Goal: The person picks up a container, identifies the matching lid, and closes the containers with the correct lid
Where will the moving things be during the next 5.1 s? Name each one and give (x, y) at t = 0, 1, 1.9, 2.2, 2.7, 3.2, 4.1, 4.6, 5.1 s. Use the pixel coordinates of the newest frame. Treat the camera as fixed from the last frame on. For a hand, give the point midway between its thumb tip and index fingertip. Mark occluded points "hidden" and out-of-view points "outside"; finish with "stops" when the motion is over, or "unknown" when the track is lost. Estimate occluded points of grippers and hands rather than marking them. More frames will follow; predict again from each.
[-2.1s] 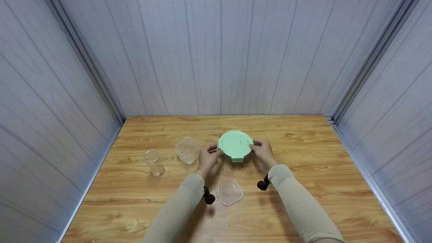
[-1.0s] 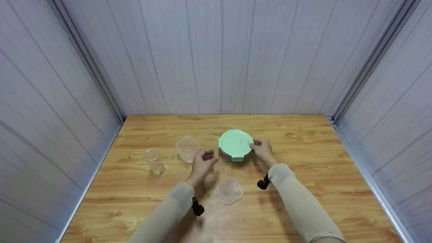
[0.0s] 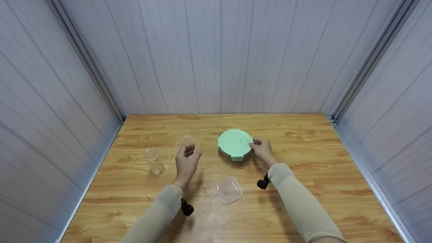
clear square plastic container: (188, 147) (188, 147) (188, 149) (188, 149) (188, 149) (188, 147) (191, 146) (193, 146) (198, 146)
left hand: (195, 147) (184, 145) (181, 147) (181, 147) (183, 147) (183, 146) (186, 145) (189, 145) (194, 147)

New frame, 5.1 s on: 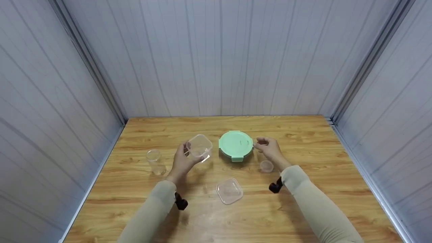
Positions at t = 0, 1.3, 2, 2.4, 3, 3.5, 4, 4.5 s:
clear square plastic container: (199, 148) (218, 156) (233, 160) (238, 163) (247, 167) (252, 171) (254, 175) (255, 179)
left hand: (196, 148) (214, 156) (226, 159) (232, 161) (241, 166) (246, 170) (249, 173) (250, 176)
right hand: (253, 140) (249, 148) (250, 151) (251, 155) (252, 162) (254, 167) (256, 171) (256, 174)

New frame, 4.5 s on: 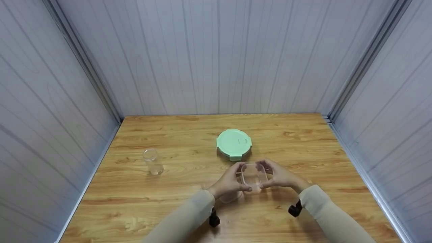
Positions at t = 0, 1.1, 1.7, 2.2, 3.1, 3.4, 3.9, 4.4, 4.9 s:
clear square plastic lid: (228, 193) (228, 193) (228, 193) (228, 193) (228, 193) (228, 190) (228, 190) (227, 189) (225, 184)
left hand: (248, 175) (247, 177) (238, 173) (232, 173) (225, 180) (225, 186) (225, 187) (223, 184) (221, 176)

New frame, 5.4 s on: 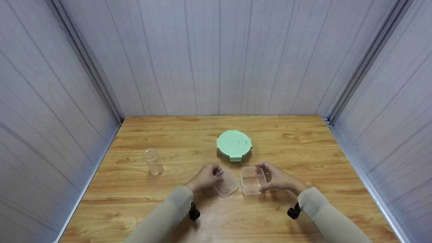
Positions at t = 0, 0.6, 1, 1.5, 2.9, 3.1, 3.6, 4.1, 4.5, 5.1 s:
clear square plastic lid: (225, 183) (224, 177) (226, 171) (230, 164) (246, 165) (247, 166) (251, 168) stops
left hand: (220, 176) (220, 171) (222, 166) (224, 162) (238, 165) (240, 165) (245, 168) stops
right hand: (254, 177) (254, 176) (255, 172) (255, 163) (251, 157) (251, 157) (249, 159) (249, 160) (252, 158) (257, 160)

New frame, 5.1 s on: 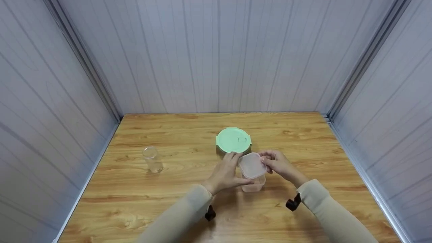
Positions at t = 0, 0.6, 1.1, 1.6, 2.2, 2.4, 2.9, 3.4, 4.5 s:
clear square plastic lid: (252, 165) (252, 167) (252, 170) (253, 174) stops
right hand: (256, 157) (255, 160) (252, 168) (253, 172) stops

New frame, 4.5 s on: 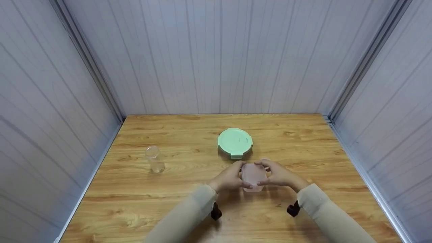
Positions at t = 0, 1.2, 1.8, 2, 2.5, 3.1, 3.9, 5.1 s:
left hand: (249, 174) (249, 174) (247, 173) (247, 172) (247, 172) (248, 173) (246, 163) (244, 164)
right hand: (253, 172) (253, 172) (254, 172) (254, 172) (257, 171) (258, 172) (256, 163) (259, 163)

